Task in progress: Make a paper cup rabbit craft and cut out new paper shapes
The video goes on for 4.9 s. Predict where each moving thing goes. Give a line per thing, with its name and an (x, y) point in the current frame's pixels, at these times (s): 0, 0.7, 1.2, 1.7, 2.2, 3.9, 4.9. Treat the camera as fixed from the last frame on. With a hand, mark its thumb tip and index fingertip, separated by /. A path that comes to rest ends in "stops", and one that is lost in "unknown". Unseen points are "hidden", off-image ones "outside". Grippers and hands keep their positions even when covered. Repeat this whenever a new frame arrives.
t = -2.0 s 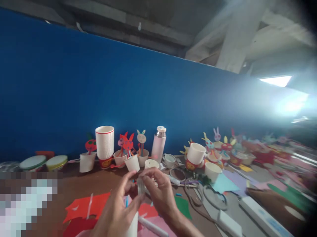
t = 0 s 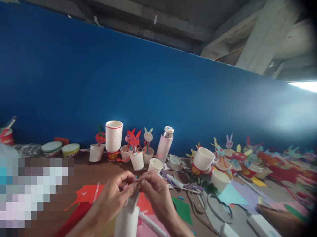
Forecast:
clear tape roll: (134, 198) (122, 188) (117, 184) (122, 182) (126, 192) (111, 188) (111, 187)
black-handled scissors: hidden (161, 206) (170, 199) (161, 190) (160, 198) (156, 195) (161, 195)
left hand: (141, 182)/(137, 188) (127, 168)/(127, 175) (122, 163)/(123, 172) (125, 165)/(127, 168) (132, 171)/(130, 178) (122, 168)/(122, 174) (122, 166)/(122, 170)
right hand: (141, 181)/(137, 184) (172, 202)/(164, 195) (180, 201)/(168, 197) (173, 198)/(158, 183) (170, 205)/(155, 192) (168, 200)/(157, 193) (171, 196)/(162, 189)

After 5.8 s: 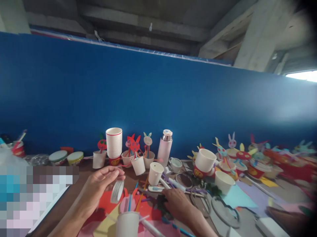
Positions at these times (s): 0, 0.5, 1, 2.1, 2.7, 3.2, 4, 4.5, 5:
clear tape roll: (117, 191) (117, 192) (117, 192) (125, 196) (126, 197) (127, 194) (122, 190) (114, 181) hidden
black-handled scissors: (162, 201) (161, 201) (156, 202) (157, 208) stops
left hand: (120, 169)/(123, 171) (121, 170)/(123, 173) (120, 170)/(123, 174) (126, 173)/(128, 170) (127, 173)/(129, 171) (130, 175)/(130, 174) (126, 174)/(128, 179) (118, 168)/(119, 169) (122, 179)/(126, 176)
right hand: (170, 204)/(164, 198) (167, 204)/(161, 193) (164, 205)/(160, 206) (128, 179)/(129, 177) (129, 178)/(129, 180) (131, 176)/(132, 180) (132, 183)/(129, 187) (142, 172)/(139, 176) (143, 173)/(140, 176)

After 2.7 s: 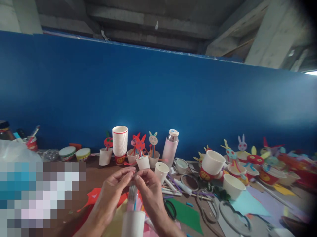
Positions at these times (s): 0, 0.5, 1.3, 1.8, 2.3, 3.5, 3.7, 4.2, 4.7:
clear tape roll: (132, 196) (133, 192) (129, 188) (121, 179) hidden hidden hidden (118, 189) hidden
left hand: (134, 172)/(135, 169) (137, 174)/(136, 172) (133, 173)/(135, 177) (124, 166)/(125, 167) (128, 177)/(132, 174) (136, 190)/(131, 203) (134, 188)/(131, 200) (119, 181)/(115, 190) (128, 191)/(129, 197)
right hand: (136, 176)/(136, 179) (138, 175)/(138, 179) (138, 182)/(136, 186) (148, 172)/(145, 175) (149, 172)/(146, 175) (151, 171)/(151, 178) (156, 168)/(157, 174) (156, 169)/(158, 174) (155, 169)/(152, 168)

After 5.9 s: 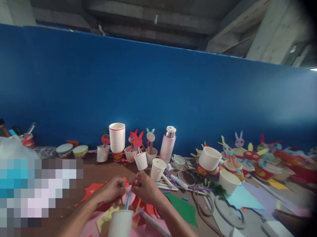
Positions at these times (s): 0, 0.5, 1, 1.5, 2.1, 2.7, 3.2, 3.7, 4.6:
white paper cup with blue straw: (121, 224) (129, 226) (135, 229) (133, 228) (128, 221) (124, 222) (124, 225) (124, 222) (125, 218)
pink paper rabbit head with red ears: (128, 196) (129, 195) (125, 187) (124, 184) (133, 182) (132, 183) (133, 184) (133, 183) (133, 179)
left hand: (129, 189)/(123, 193) (129, 190)/(126, 189) (126, 180)/(127, 179) (126, 177)/(125, 179) (135, 185)/(134, 188) (133, 190)/(139, 189) (137, 182)/(142, 178) (136, 179)/(142, 174) (139, 186)/(142, 181)
right hand: (136, 190)/(135, 181) (141, 181)/(139, 175) (146, 190)/(145, 181) (147, 200)/(142, 188) (136, 187)/(132, 180) (135, 187)/(131, 181) (133, 186)/(131, 175) (133, 187)/(132, 172) (135, 186)/(139, 160)

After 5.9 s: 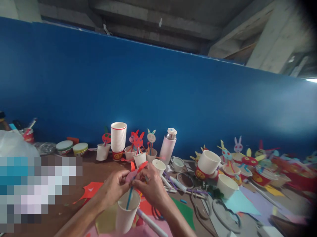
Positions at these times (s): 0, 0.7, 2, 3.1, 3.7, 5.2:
white paper cup with blue straw: (127, 211) (127, 213) (128, 216) (129, 211) (125, 214) (122, 206)
left hand: (138, 184)/(138, 180) (138, 184)/(139, 181) (138, 181)/(141, 180) (138, 178)/(140, 176) (135, 180)/(141, 178) (128, 173)/(131, 176)
right hand: (133, 183)/(136, 183) (134, 182)/(138, 182) (135, 181)/(138, 182) (135, 179)/(141, 170) (134, 179)/(137, 180) (128, 185)/(129, 181)

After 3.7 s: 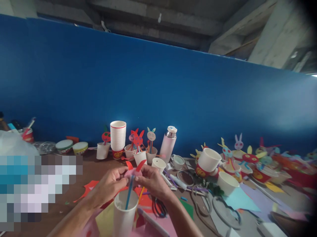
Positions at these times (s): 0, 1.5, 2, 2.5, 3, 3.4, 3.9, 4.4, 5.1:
white paper cup with blue straw: (125, 213) (122, 204) (124, 200) (121, 202) (121, 203) (123, 201) (124, 209) (123, 211) (123, 214)
pink paper rabbit head with red ears: (133, 174) (129, 169) (128, 169) (128, 169) (129, 170) (129, 170) (131, 173) stops
left hand: (135, 179)/(140, 176) (128, 172)/(130, 174) (128, 172)/(127, 176) (128, 172)/(127, 175) (132, 171)/(132, 173) (133, 171)/(132, 175) (135, 174)/(129, 182) (134, 174)/(131, 179) (134, 174)/(133, 175)
right hand: (134, 178)/(137, 179) (127, 183)/(129, 179) (130, 179)/(131, 184) (130, 180)/(133, 186) (130, 180)/(135, 187) (137, 170)/(136, 173) (137, 175)/(137, 178) (136, 175)/(135, 177) (130, 179)/(135, 180)

